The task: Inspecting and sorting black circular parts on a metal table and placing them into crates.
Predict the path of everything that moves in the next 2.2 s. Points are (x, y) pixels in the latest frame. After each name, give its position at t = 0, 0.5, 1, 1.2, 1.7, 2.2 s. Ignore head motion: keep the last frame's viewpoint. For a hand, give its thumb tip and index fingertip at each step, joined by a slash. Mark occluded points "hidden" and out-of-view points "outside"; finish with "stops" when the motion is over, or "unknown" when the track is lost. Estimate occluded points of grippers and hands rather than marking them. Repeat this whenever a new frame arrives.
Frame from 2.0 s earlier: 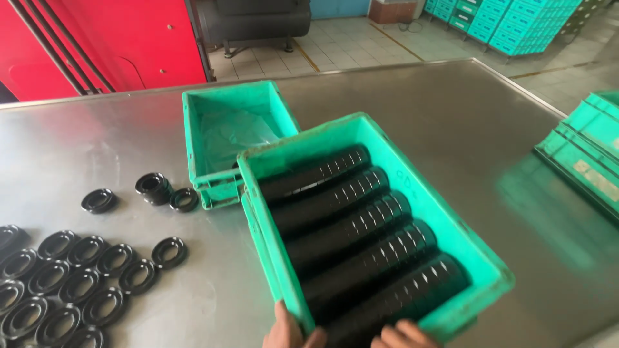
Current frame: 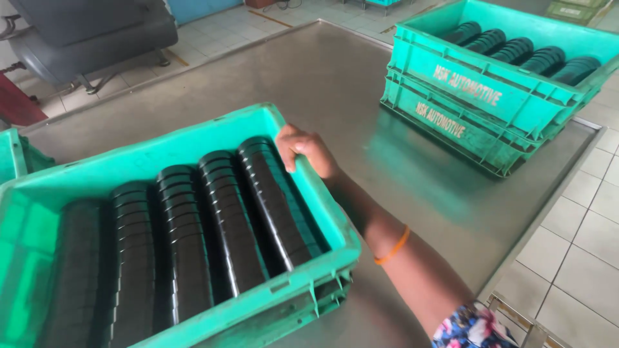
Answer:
stacked green crates filled with black rings: (179, 242) (245, 270) (303, 260) (305, 226) (402, 137) (343, 148)
green crate with plastic liner: (14, 155) (14, 155) (14, 155) outside outside outside
right hand: (304, 145)/(299, 169) (438, 322)/(436, 324) (590, 270)/(568, 279) (563, 237)/(515, 253) (558, 122)/(533, 134) unknown

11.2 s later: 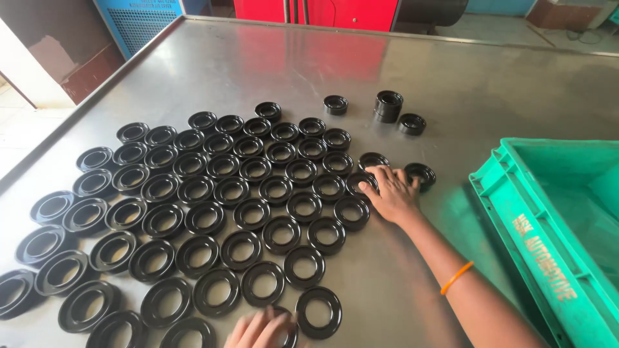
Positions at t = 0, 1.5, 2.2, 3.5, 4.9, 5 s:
black ring seal: (419, 176) (375, 210) (368, 207) (402, 227) (382, 226) (385, 228)
black ring seal: hidden (335, 258) (366, 242) (349, 232) stops
left hand: outside/(283, 327) (315, 292)/(305, 241) (383, 260)/(380, 220) (403, 241)/(404, 239) (342, 212)/(382, 216) (346, 214)/(387, 221)
right hand: (360, 189)/(367, 171) (334, 237)/(339, 216) (394, 234)/(387, 210) (406, 230)/(394, 217) (386, 247)/(386, 225) (379, 256)/(381, 218)

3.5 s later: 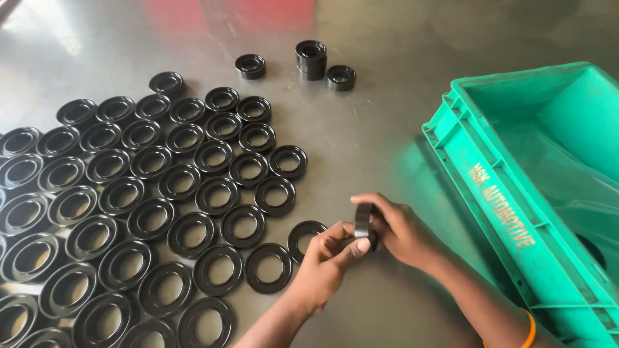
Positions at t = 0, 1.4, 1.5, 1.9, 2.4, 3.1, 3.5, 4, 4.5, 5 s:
black ring seal: (364, 225) (337, 237) (341, 239) (371, 195) (404, 155) stops
black ring seal: (308, 241) (308, 241) (308, 241) (316, 238) (367, 228) (365, 232) (356, 232) (329, 230) (357, 211) (398, 181)
black ring seal: (275, 195) (275, 195) (275, 195) (275, 195) (275, 195) (275, 195) (275, 195) (275, 195) (274, 192) (359, 209)
left hand: (366, 244)/(368, 239) (290, 218)/(340, 212) (297, 219)/(347, 216) (339, 234)/(323, 243) (369, 245)/(365, 240) (369, 252)/(368, 249) (361, 246)/(365, 244) (281, 212)/(332, 207) (321, 209)/(314, 201) (352, 231)/(345, 219)
right hand: (370, 221)/(355, 208) (347, 257)/(344, 230) (340, 270)/(336, 223) (362, 221)/(377, 215) (365, 230)/(355, 210) (366, 236)/(353, 209) (365, 227)/(346, 206) (347, 266)/(341, 241) (350, 240)/(354, 221) (376, 208)/(375, 194)

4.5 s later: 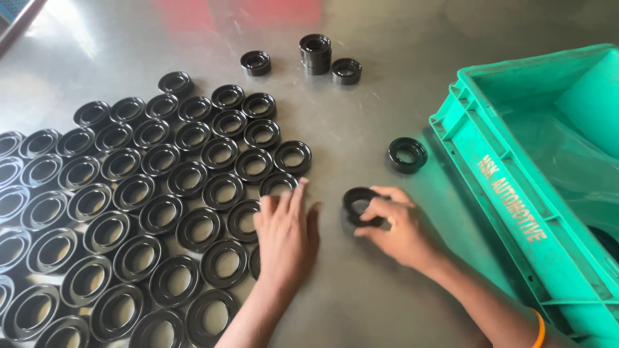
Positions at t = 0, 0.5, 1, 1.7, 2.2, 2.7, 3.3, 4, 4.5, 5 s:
black ring seal: (363, 207) (403, 178) stops
black ring seal: (279, 189) (366, 205) (370, 218) (365, 231) (353, 216) (347, 233) (363, 182) (409, 142) stops
black ring seal: (263, 263) (263, 263) (263, 263) (263, 263) (263, 263) (263, 263) (284, 245) (356, 214) (367, 224) (365, 223)
left hand: (326, 205)/(320, 197) (359, 227)/(351, 216) (378, 244)/(374, 237) (372, 245)/(375, 238) (331, 209)/(357, 215) (305, 207)/(352, 209) (314, 261)/(285, 262) (358, 226)/(355, 221) (373, 249)/(376, 241) (367, 248)/(374, 238)
right hand: (357, 236)/(360, 218) (384, 203)/(383, 189) (372, 224)/(359, 208) (369, 224)/(355, 196) (364, 222)/(352, 210) (353, 257)/(344, 219) (356, 209)/(369, 206) (397, 184)/(396, 163) (371, 228)/(359, 199) (371, 228)/(355, 197)

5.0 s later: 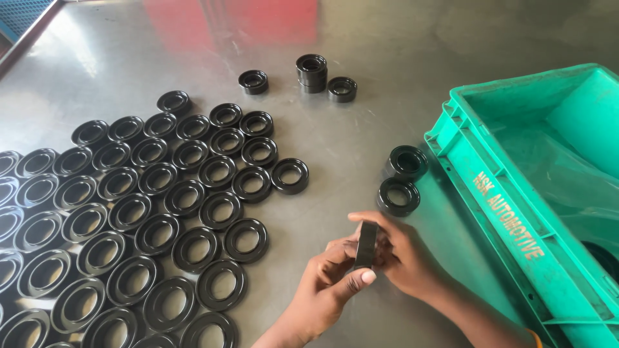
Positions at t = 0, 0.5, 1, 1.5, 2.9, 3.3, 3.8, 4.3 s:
black ring seal: (366, 247) (337, 243) (339, 251) (393, 195) (413, 195) stops
black ring seal: (289, 176) (289, 176) (289, 176) (283, 176) (354, 254) (352, 255) (315, 255) (329, 248)
left hand: (368, 272)/(374, 260) (312, 228)/(342, 229) (294, 224)/(337, 228) (294, 191)/(288, 169) (357, 280)/(360, 271) (353, 273)/(356, 268) (279, 237)/(320, 229) (297, 228)/(295, 238)
right hand: (371, 249)/(354, 217) (351, 244)/(340, 229) (336, 286)/(325, 248) (375, 209)/(389, 200) (358, 242)/(345, 230) (359, 247)/(338, 229) (334, 274)/(324, 249) (332, 279)/(338, 267)

